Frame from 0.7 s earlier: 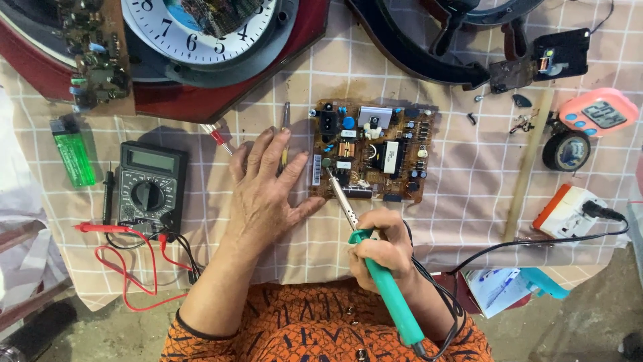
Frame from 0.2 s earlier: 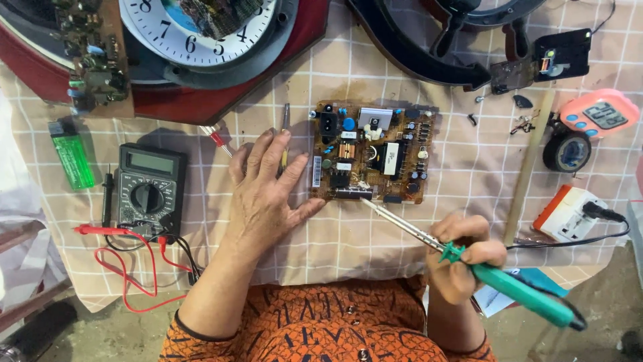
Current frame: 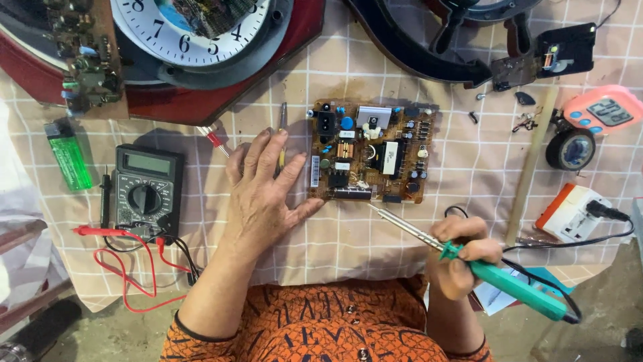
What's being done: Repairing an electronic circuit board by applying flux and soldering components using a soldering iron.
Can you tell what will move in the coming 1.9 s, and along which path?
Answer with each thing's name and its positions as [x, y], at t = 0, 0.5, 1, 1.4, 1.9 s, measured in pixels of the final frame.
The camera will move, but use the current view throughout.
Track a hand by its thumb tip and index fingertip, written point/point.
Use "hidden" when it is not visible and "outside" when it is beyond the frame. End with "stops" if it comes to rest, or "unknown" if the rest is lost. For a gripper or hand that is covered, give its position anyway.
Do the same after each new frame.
green-handled soldering iron: [472, 264] [477, 245] [477, 237] stops
right hand: [455, 257]/[462, 255] [464, 238]/[471, 237] [467, 232]/[474, 230] [469, 232]/[474, 229] [470, 227]/[473, 225]

